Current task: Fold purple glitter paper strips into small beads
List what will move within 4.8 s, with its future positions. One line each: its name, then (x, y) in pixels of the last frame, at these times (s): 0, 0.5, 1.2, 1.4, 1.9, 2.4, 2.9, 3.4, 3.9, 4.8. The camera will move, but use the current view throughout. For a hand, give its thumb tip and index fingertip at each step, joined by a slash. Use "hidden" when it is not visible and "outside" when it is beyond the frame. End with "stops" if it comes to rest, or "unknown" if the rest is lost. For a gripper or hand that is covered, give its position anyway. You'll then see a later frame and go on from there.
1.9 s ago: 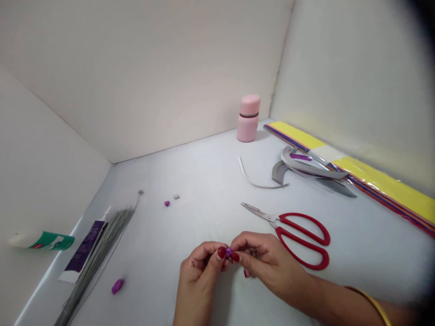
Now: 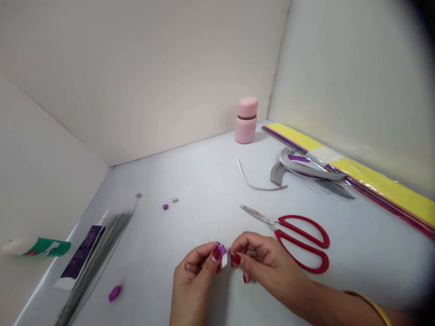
left hand: (222, 251)/(221, 248) (224, 251)/(222, 249) (223, 250)/(222, 251) (227, 253)/(225, 252) (222, 250)/(220, 249) (226, 252)/(226, 253) (229, 254)/(230, 254) (224, 252)/(225, 251) (227, 252)/(224, 248) (231, 260)/(229, 249)
right hand: (231, 259)/(231, 259) (233, 255)/(231, 264) (232, 257)/(232, 267) (232, 259)/(237, 269) (228, 261)/(232, 264) (228, 260)/(237, 262) (231, 255)/(233, 253) (229, 256)/(230, 255) (229, 259)/(229, 263) (229, 259)/(235, 263)

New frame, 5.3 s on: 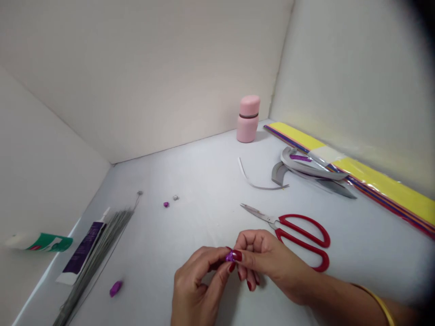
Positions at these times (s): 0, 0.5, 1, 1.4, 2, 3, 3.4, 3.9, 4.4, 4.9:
left hand: (228, 264)/(235, 257) (230, 261)/(232, 253) (232, 262)/(231, 252) (234, 264)/(232, 253) (231, 263)/(238, 265) (230, 260)/(230, 273) (227, 260)/(228, 273) (223, 254)/(222, 268) (229, 257)/(226, 253) (226, 265)/(233, 249)
right hand: (232, 255)/(237, 261) (233, 253)/(235, 264) (234, 256)/(233, 257) (232, 256)/(236, 258) (231, 256)/(237, 257) (227, 266)/(235, 264) (229, 279)/(234, 262) (229, 263)/(228, 258) (232, 250)/(234, 253) (231, 248)/(234, 254)

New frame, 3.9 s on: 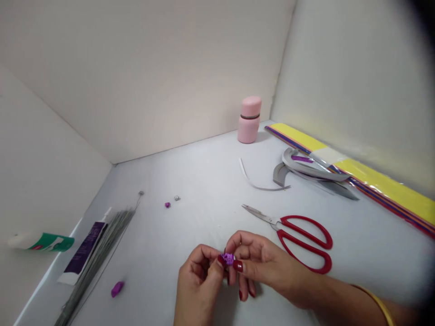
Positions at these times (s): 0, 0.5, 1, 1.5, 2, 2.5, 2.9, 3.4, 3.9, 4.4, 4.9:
purple glitter paper bead: (228, 259) (231, 251) (232, 254) (234, 255) (234, 261) (234, 263) (232, 260) (234, 270) (232, 267) (232, 268) (233, 258)
left hand: (225, 255)/(224, 269) (231, 258)/(228, 253) (228, 266)/(235, 249) (227, 266)/(236, 248) (230, 269)/(233, 257) (232, 262)/(227, 253) (236, 266)/(235, 256) (228, 271)/(230, 270) (240, 277)/(235, 259) (245, 271)/(238, 271) (236, 259)/(233, 257)
right hand: (231, 264)/(231, 259) (234, 250)/(236, 254) (233, 248)/(237, 255) (234, 249)/(238, 256) (235, 252)/(238, 264) (235, 253)/(239, 265) (236, 253)/(240, 266) (238, 260)/(242, 274) (236, 260)/(245, 273) (236, 260)/(246, 277) (239, 248)/(242, 266)

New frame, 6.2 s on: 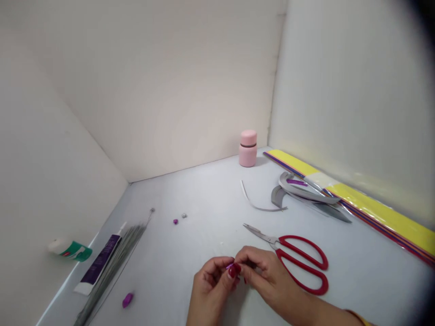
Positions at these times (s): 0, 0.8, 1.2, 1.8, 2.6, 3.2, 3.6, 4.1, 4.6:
purple glitter paper bead: (232, 268) (235, 274) (234, 270) (233, 272) (233, 271) (231, 269) (220, 259) (214, 257) (207, 251)
red-handled scissors: (286, 250) (286, 250) (286, 250) (286, 250) (286, 250) (286, 250) (284, 250) (278, 248) (247, 265)
left hand: (233, 264)/(233, 261) (234, 279)/(238, 272) (232, 277)/(237, 266) (234, 278)/(239, 266) (233, 279)/(235, 259) (236, 269)/(236, 272) (224, 259)/(221, 259) (217, 256)/(212, 254) (210, 250)/(206, 250)
right hand: (236, 264)/(237, 278) (237, 267)/(247, 284) (235, 266)/(242, 282) (235, 264)/(243, 283) (238, 266)/(244, 285) (239, 268)/(239, 284) (268, 242)/(262, 238) (289, 258)/(265, 241) (247, 270)/(226, 251)

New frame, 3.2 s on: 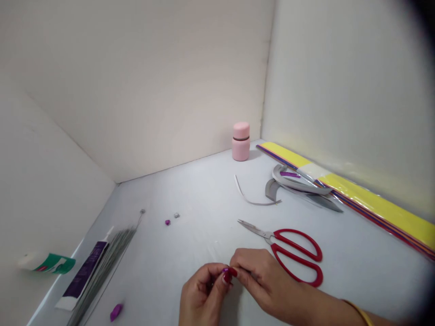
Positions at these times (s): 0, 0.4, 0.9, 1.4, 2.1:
purple glitter paper bead: (226, 272) (214, 261) (207, 261) (199, 255) (206, 257)
red-handled scissors: (281, 244) (280, 246) (273, 243) (242, 265) (240, 278)
left hand: (231, 271)/(231, 273) (218, 262)/(215, 261) (210, 260)/(206, 257) (203, 254)/(199, 253) (209, 259)/(205, 258)
right hand: (234, 270)/(235, 287) (263, 238)/(257, 234) (284, 253)/(261, 238) (243, 271)/(220, 252) (244, 284)/(222, 271)

